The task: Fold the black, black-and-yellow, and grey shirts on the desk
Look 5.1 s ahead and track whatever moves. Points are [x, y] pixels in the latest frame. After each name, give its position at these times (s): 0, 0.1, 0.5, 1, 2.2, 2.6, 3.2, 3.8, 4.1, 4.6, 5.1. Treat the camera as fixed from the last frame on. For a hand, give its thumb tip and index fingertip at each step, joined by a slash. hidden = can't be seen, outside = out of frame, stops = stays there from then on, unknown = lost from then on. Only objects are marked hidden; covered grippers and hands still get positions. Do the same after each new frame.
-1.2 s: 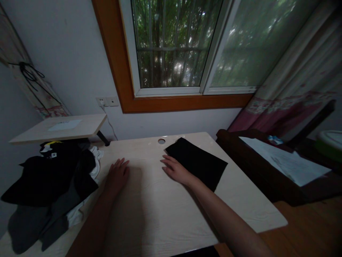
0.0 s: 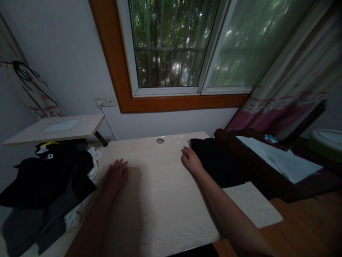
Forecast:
black T-shirt with yellow and white print: [42, 178] [42, 178] [42, 178] [42, 178] [42, 178] [55, 165] [131, 178] [143, 184] [148, 180] [150, 166] [146, 170]
left hand: [126, 169]/[127, 163] [126, 169]/[127, 163] [126, 169]/[127, 163] [126, 169]/[127, 163] [91, 163]/[87, 154] [64, 172]/[61, 163] [163, 205]/[164, 201] [127, 188]/[133, 171] [109, 188]/[117, 178] [109, 161]/[110, 160] [111, 160]/[113, 158]
right hand: [184, 155]/[181, 150] [182, 157]/[179, 151] [180, 158]/[178, 150] [183, 157]/[185, 148] [181, 158]/[178, 153] [181, 157]/[178, 154] [181, 157]/[178, 154] [161, 185]/[160, 179] [174, 163]/[171, 163] [193, 151]/[189, 147] [159, 176]/[157, 173]

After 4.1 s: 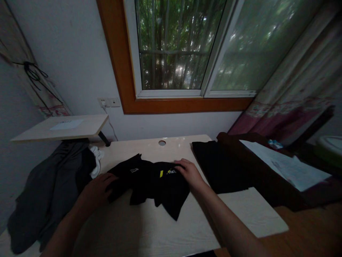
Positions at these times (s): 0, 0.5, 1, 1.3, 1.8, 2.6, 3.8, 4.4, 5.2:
black T-shirt with yellow and white print: [150, 182] [152, 167] [148, 172] [153, 165] [153, 164] [155, 161] [159, 198] [157, 210] [160, 199]
left hand: [110, 188]/[118, 179] [112, 161]/[113, 160] [114, 160]/[116, 158] [118, 164]/[117, 157] [125, 174]/[120, 159] [111, 166]/[112, 163] [118, 167]/[110, 157] [128, 173]/[122, 159] [127, 172]/[122, 159]
right hand: [176, 166]/[172, 165] [195, 154]/[191, 150] [161, 178]/[158, 175] [148, 191]/[143, 174] [162, 154]/[161, 154] [193, 138]/[194, 139] [171, 177]/[170, 181] [151, 177]/[146, 173] [172, 162]/[170, 157]

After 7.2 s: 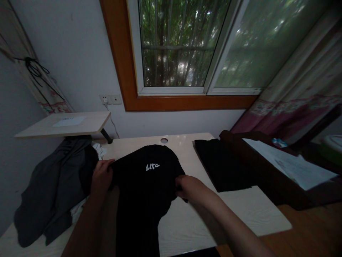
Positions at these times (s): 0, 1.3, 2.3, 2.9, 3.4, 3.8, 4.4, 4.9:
black T-shirt with yellow and white print: [145, 186] [150, 185] [157, 179] [159, 176] [154, 174] [151, 166] [160, 173] [161, 184]
left hand: [110, 167]/[115, 160] [134, 187]/[146, 180] [135, 182]/[141, 173] [147, 181]/[151, 177] [135, 171]/[138, 170] [109, 164]/[110, 163] [122, 171]/[122, 173] [135, 177]/[139, 174]
right hand: [180, 192]/[177, 189] [178, 185]/[173, 181] [192, 152]/[190, 152] [178, 168]/[178, 169] [172, 171]/[172, 171] [192, 156]/[189, 157] [200, 156]/[200, 160] [174, 174]/[171, 170]

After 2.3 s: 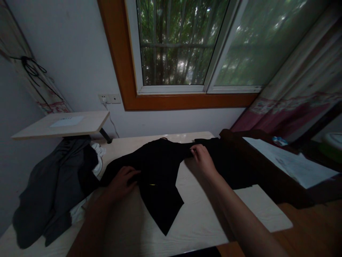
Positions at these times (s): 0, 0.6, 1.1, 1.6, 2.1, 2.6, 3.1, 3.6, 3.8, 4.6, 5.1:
black T-shirt with yellow and white print: [158, 178] [159, 176] [154, 174] [150, 165] [160, 173] [161, 184] [162, 193] [165, 200] [164, 200] [163, 206] [162, 200]
left hand: [135, 182]/[141, 173] [147, 181]/[151, 177] [135, 171]/[138, 170] [108, 164]/[109, 163] [121, 171]/[122, 173] [135, 177]/[139, 174] [136, 191]/[134, 196] [131, 164]/[133, 163] [134, 161]/[135, 157] [134, 167]/[132, 170] [132, 162]/[134, 144]
right hand: [193, 151]/[190, 151] [178, 168]/[178, 168] [173, 171]/[172, 171] [192, 155]/[189, 156] [201, 156]/[201, 159] [175, 174]/[171, 170] [180, 196]/[179, 196] [176, 158]/[173, 157] [176, 154]/[173, 148] [175, 160]/[170, 156] [178, 150]/[171, 146]

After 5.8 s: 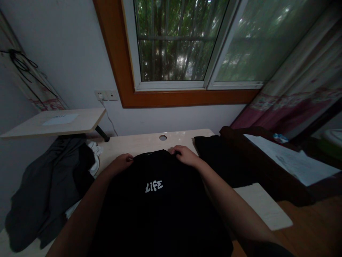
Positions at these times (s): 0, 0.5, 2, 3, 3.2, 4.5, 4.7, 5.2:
black T-shirt with yellow and white print: [159, 203] [159, 204] [153, 196] [156, 195] [156, 195] [156, 196] [156, 196] [164, 193]
left hand: [134, 162]/[134, 161] [136, 164]/[136, 164] [128, 145]/[129, 143] [155, 163]/[157, 155] [155, 161]/[157, 152] [148, 156]/[149, 148] [148, 155]/[149, 148] [149, 175]/[152, 167]
right hand: [179, 155]/[172, 155] [169, 157]/[169, 157] [174, 145]/[177, 148] [194, 141]/[193, 138] [188, 143]/[186, 140] [179, 148]/[179, 143] [180, 148]/[181, 145] [192, 143]/[191, 143]

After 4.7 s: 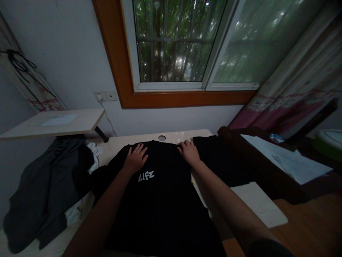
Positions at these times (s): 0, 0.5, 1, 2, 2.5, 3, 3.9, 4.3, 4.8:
black T-shirt with yellow and white print: [155, 196] [163, 193] [161, 194] [160, 193] [160, 192] [160, 193] [159, 191] [160, 191] [158, 188]
left hand: [147, 156]/[148, 148] [149, 175]/[151, 167] [146, 166]/[148, 161] [106, 159]/[102, 159] unknown
right hand: [179, 148]/[180, 145] [191, 143]/[190, 143] [163, 158]/[161, 153] [171, 161]/[167, 155] [171, 161]/[167, 155] [166, 154]/[163, 150] [167, 146]/[165, 143] [167, 147]/[165, 143] [167, 148]/[163, 139]

